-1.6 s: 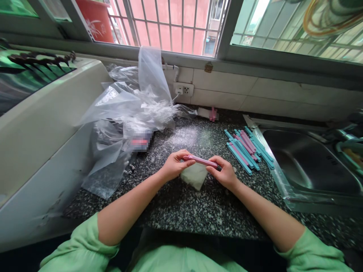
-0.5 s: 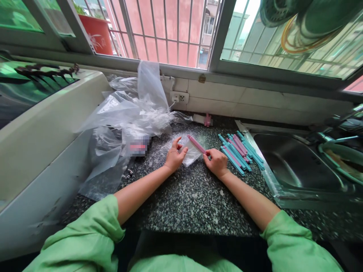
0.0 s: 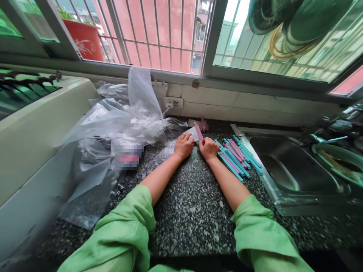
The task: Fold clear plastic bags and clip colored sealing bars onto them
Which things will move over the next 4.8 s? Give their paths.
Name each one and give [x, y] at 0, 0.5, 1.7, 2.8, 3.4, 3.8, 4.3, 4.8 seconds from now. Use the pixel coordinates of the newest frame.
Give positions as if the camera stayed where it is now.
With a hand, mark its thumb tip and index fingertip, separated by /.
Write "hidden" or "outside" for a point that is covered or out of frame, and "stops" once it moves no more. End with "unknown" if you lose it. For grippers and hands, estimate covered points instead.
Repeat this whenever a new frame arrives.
clear plastic bag: [193, 134] [196, 121] stops
pink sealing bar: [199, 133] [203, 123] stops
clear plastic bag: hidden hidden [146, 126] [184, 157] [198, 173] [193, 169] [189, 169] [198, 190]
left hand: [192, 143]/[194, 142] [194, 131]/[196, 129] [165, 144]/[161, 135] [167, 145]/[167, 147] [169, 153]/[167, 153] [176, 165]/[174, 170] [159, 155]/[159, 161] [184, 174]/[185, 170]
right hand: [201, 141]/[203, 141] [202, 128]/[204, 130] [155, 118]/[156, 118] [212, 148]/[213, 149] [227, 165]/[225, 166] [209, 181]/[210, 177] [211, 203]/[213, 207] [207, 169]/[203, 166]

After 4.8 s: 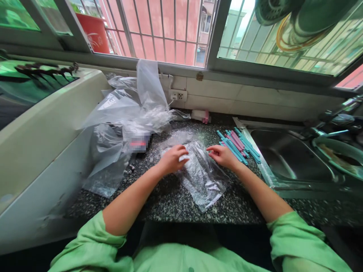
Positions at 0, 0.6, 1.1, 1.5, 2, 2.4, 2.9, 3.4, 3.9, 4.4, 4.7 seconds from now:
clear plastic bag: [200, 174] [200, 171] [198, 177] [196, 172] [198, 163] [198, 141] [192, 163] [188, 169] [187, 170] stops
left hand: [187, 159]/[188, 156] [183, 194]/[197, 177] [183, 170]/[182, 165] [181, 168]/[180, 167] [181, 160]/[181, 161] [175, 135]/[175, 137] [180, 180]/[182, 174] [186, 157]/[184, 152] [183, 157]/[181, 148] [183, 156]/[185, 148] [184, 155]/[187, 152]
right hand: [209, 156]/[206, 154] [200, 138]/[196, 136] [213, 154]/[210, 153] [213, 161]/[212, 161] [217, 151]/[216, 153] [224, 134]/[224, 136] [218, 175]/[215, 177] [207, 151]/[205, 149] [199, 147]/[199, 149] [192, 146]/[191, 145] [194, 146]/[191, 147]

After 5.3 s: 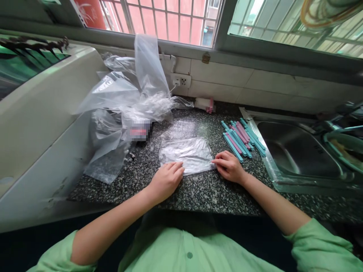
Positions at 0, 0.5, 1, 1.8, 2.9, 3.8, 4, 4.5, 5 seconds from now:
clear plastic bag: [188, 156] [189, 153] [187, 157] [189, 148] [187, 149] [189, 153] [180, 159] [187, 160] [188, 153]
left hand: [182, 175]/[184, 171] [178, 160]/[178, 161] [170, 176]/[175, 160] [170, 151]/[170, 153] [182, 159]/[184, 157] [198, 159]/[198, 150] [185, 139]/[182, 133] [187, 141]/[184, 142] [185, 140]/[186, 136]
right hand: [216, 164]/[210, 162] [210, 159]/[207, 159] [211, 172]/[210, 164] [207, 157]/[208, 155] [206, 154]/[205, 155] [203, 144]/[205, 149] [198, 143]/[200, 147] [192, 152]/[194, 154] [194, 154]/[195, 157]

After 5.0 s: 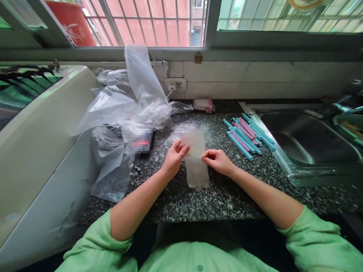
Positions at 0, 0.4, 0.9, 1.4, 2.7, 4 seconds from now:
left hand: [190, 146]/[190, 141] [197, 153]/[196, 153] [195, 154]/[195, 150] [188, 156]/[191, 155] [196, 151]/[195, 150] [198, 154]/[194, 157]
right hand: [201, 159]/[202, 162] [203, 155]/[205, 156] [205, 153]/[208, 152] [208, 147]/[205, 152] [203, 158]/[206, 163] [247, 129]/[246, 130]

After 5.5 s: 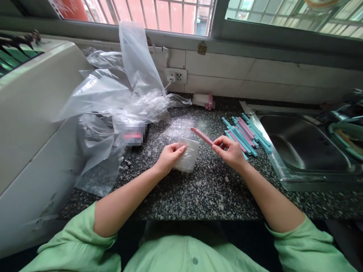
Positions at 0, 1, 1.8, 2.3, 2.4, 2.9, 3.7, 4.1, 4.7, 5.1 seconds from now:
clear plastic bag: [187, 155] [187, 165] [185, 163] [185, 163] [185, 162] [184, 161] stops
pink sealing bar: [204, 138] [193, 151] stops
left hand: [189, 147]/[186, 151] [192, 152]/[192, 154] [191, 152]/[189, 151] [187, 155]/[188, 153] [186, 155]/[187, 153] [185, 153]/[188, 150] [182, 139]/[183, 152] [185, 142]/[186, 152] stops
right hand: [212, 146]/[214, 147] [201, 157]/[200, 158] stops

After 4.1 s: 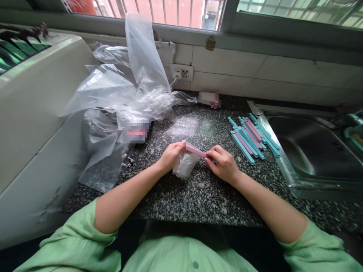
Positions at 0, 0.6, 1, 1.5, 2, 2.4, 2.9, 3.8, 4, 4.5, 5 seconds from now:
pink sealing bar: [196, 150] [195, 150] [196, 150] [196, 150] [197, 149] [197, 149] [198, 148] [200, 148] [208, 149] [216, 150] [219, 150]
left hand: [189, 141]/[190, 152] [188, 141]/[189, 150] [188, 141]/[189, 150] [187, 141]/[189, 149] [187, 140]/[186, 148] [186, 139]/[186, 148] [185, 138]/[186, 147] [184, 135]/[185, 144] [183, 134]/[185, 143] [181, 133]/[182, 143] [180, 132]/[182, 142]
right hand: [206, 157]/[205, 157] [206, 157]/[205, 158] [207, 157]/[205, 157] [208, 157]/[205, 156] [209, 156]/[206, 154] [210, 156]/[207, 153] [212, 155]/[209, 151] [217, 153]/[215, 150] [217, 153]/[217, 149] [219, 153]/[219, 150] [220, 153]/[222, 149]

